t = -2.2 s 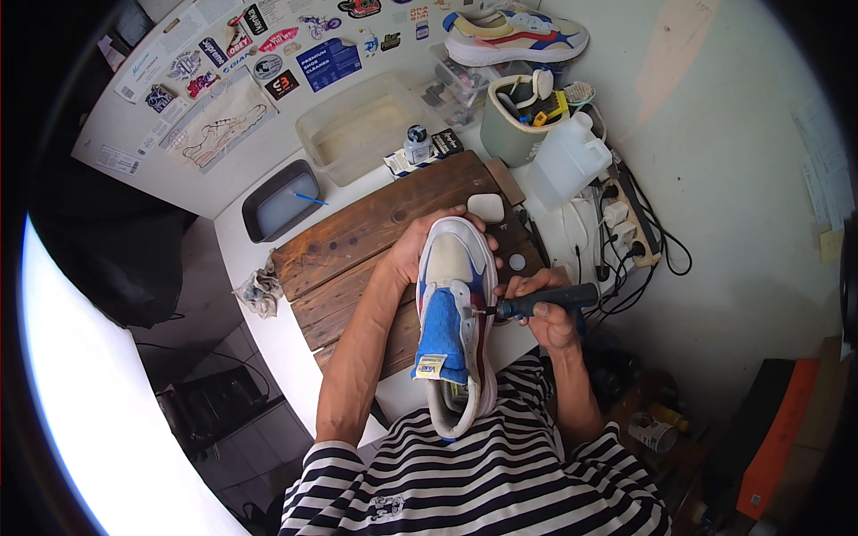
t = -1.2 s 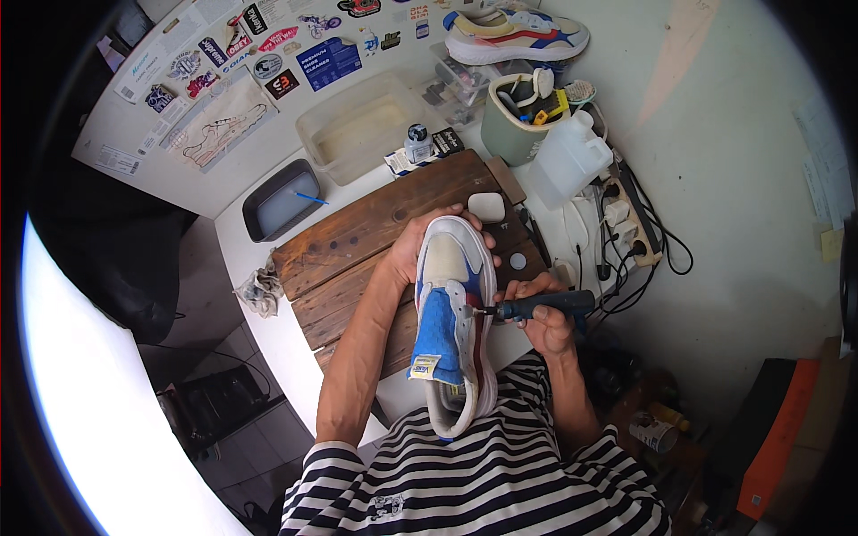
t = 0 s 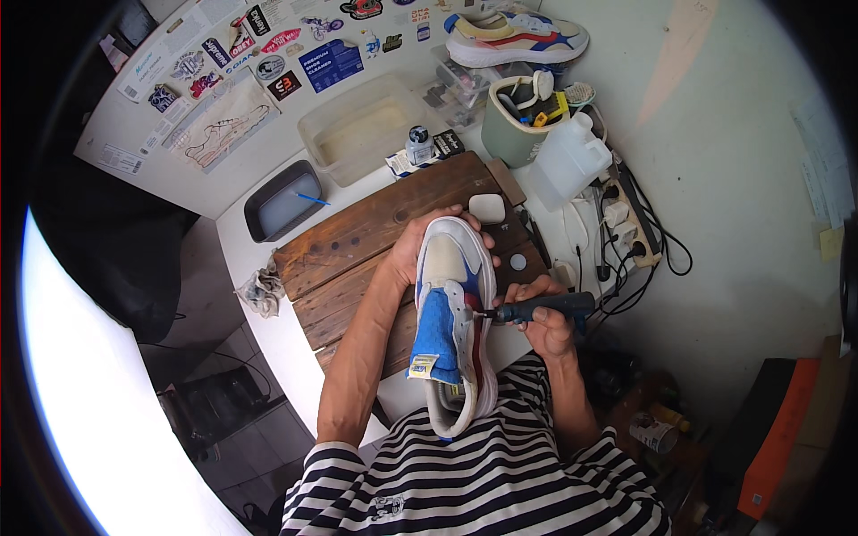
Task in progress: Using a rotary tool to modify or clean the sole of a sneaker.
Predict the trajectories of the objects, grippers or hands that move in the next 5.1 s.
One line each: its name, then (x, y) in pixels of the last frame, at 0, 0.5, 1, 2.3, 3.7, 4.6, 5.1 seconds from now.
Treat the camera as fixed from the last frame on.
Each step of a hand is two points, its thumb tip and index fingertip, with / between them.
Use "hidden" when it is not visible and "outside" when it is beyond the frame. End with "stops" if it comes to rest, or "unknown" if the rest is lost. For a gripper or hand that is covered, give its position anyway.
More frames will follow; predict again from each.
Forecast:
white, blue and red sneaker: (454, 326) (451, 325) (450, 324) (447, 323) (452, 299) stops
dark teal rotary tool: (543, 308) (537, 314) (532, 315) (530, 310) (526, 318) (521, 312) (526, 322)
left hand: (455, 207)/(476, 228) (438, 204)/(463, 223) (431, 210)/(450, 219) (433, 386)/(438, 369) (423, 330)/(418, 330) stops
right hand: (533, 311)/(521, 298) (531, 319)/(517, 302) (526, 318)/(513, 304) (529, 313)/(516, 295) (508, 322)/(503, 297) stops

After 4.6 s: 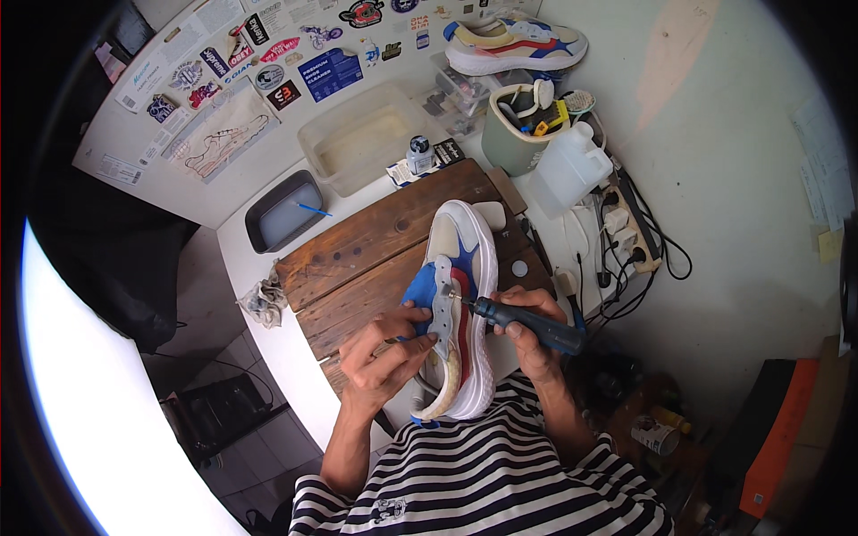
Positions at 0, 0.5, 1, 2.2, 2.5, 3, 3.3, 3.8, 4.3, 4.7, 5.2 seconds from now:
dark teal rotary tool: (524, 322) (529, 331) (524, 321) (523, 339) (523, 342) (522, 342) (523, 343) (525, 343) (518, 352) stops
left hand: (430, 344)/(427, 343) (430, 344)/(427, 343) (432, 343)/(427, 341) (423, 339)/(418, 340) (423, 339)/(418, 340) (423, 339)/(414, 341) stops
right hand: (510, 328)/(508, 303) (510, 333)/(507, 308) (510, 326)/(508, 303) (506, 348)/(502, 323) (506, 350)/(501, 324) (507, 344)/(504, 321) (510, 343)/(504, 322) (515, 353)/(507, 327) (503, 365)/(497, 333) (503, 365)/(496, 335) (499, 359)/(495, 333)

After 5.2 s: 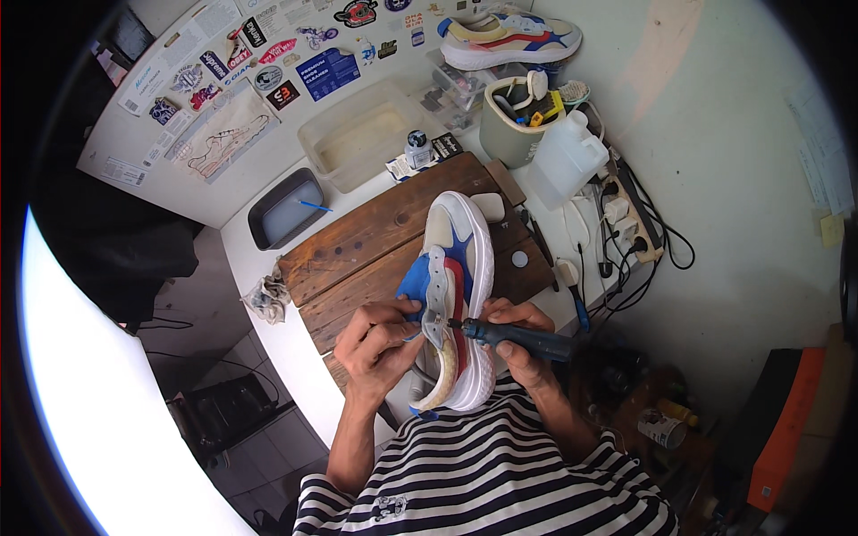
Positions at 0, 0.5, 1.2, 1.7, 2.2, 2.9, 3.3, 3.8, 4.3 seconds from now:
dark teal rotary tool: (515, 336) (518, 344) (517, 341) (517, 339) (520, 339) (522, 323) (525, 325) (529, 327) (522, 328)
left hand: (424, 327)/(409, 330) (424, 325)/(411, 324) (422, 327)/(413, 324) (423, 325)/(416, 323) (423, 325)/(414, 322) (425, 316)/(407, 312) (425, 315)/(407, 313) unknown
right hand: (499, 349)/(494, 322) (504, 353)/(497, 327) (502, 354)/(494, 324) (504, 347)/(495, 323) (504, 349)/(499, 323) (507, 329)/(501, 304) (511, 330)/(503, 309) (516, 332)/(506, 312) (512, 335)/(503, 317)

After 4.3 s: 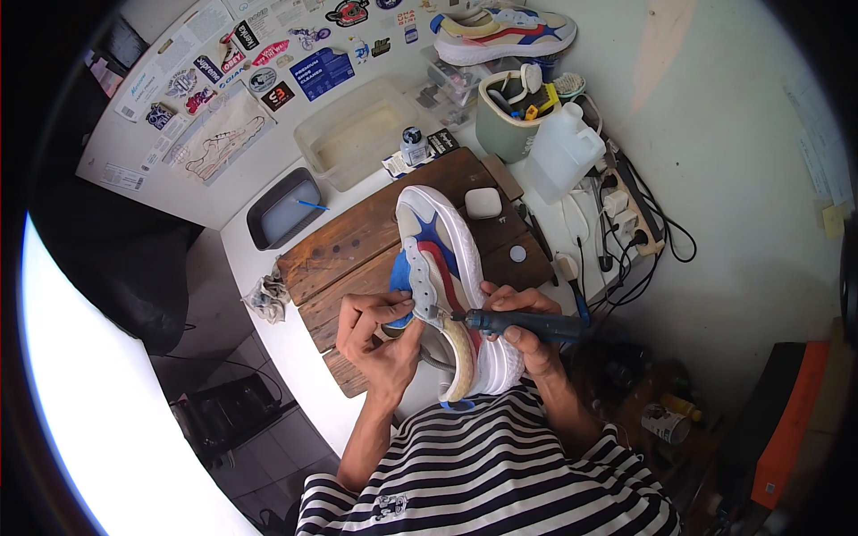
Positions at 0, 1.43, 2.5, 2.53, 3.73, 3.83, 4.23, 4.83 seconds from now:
dark teal rotary tool: (520, 323) (531, 322) (525, 308) (526, 308) (538, 311) (534, 298) (522, 288) (525, 292)
right hand: (510, 331)/(501, 313) (519, 327)/(509, 308) (506, 309)/(500, 287) (507, 310)/(501, 289) (525, 315)/(514, 297) (520, 299)/(513, 280) (500, 288)/(498, 268) (504, 292)/(501, 273)

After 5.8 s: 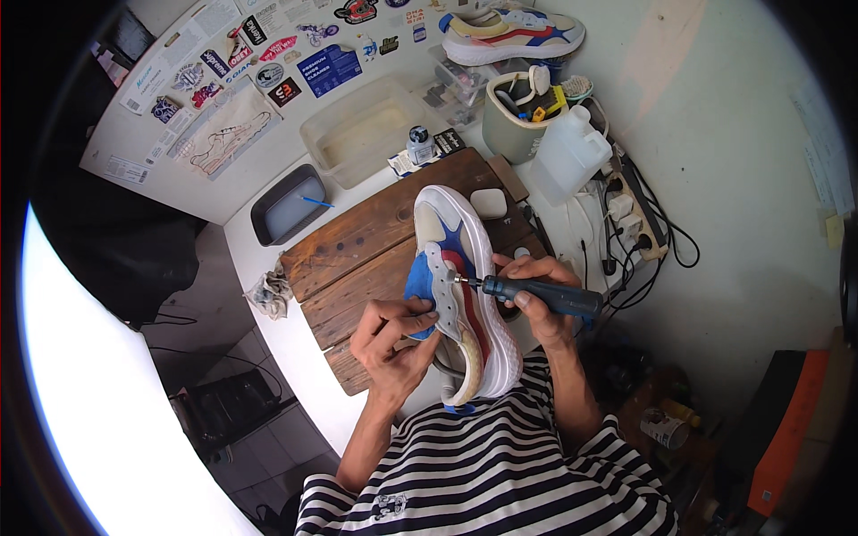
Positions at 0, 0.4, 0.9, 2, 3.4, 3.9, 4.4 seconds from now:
dark teal rotary tool: (538, 293) (539, 294) (535, 281) (528, 248) (530, 228) (528, 219) (530, 215)
right hand: (516, 297)/(514, 274) (517, 295)/(514, 276) (516, 281)/(513, 257) (509, 246)/(509, 223) (504, 229)/(503, 213) (504, 218)/(502, 200) (507, 212)/(505, 198)

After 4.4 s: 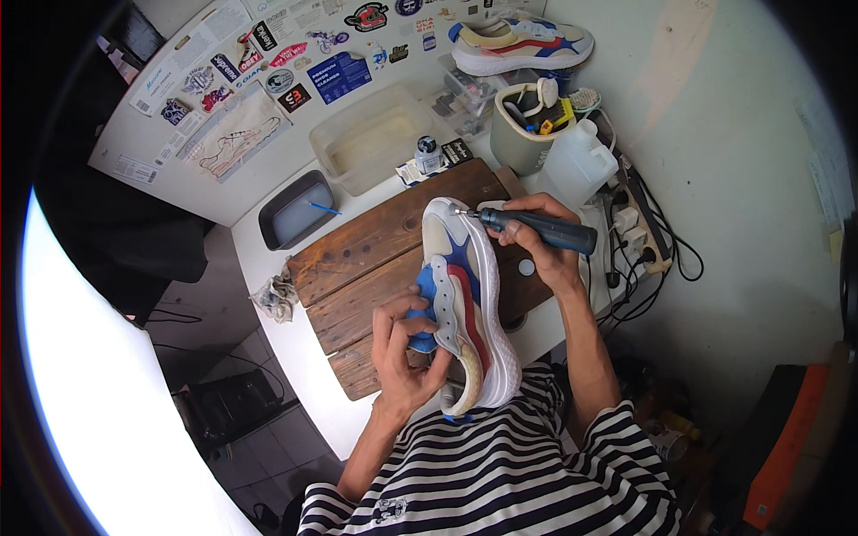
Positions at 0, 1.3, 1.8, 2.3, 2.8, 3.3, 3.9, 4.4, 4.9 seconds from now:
dark teal rotary tool: (535, 228) (548, 248) (546, 248) (541, 247) (546, 247) (548, 252) (533, 223) (534, 221) (540, 220)
right hand: (512, 225)/(510, 211) (526, 243)/(522, 231) (525, 244)/(520, 233) (523, 242)/(518, 231) (525, 244)/(521, 232) (530, 246)/(526, 235) (516, 217)/(512, 206) stops

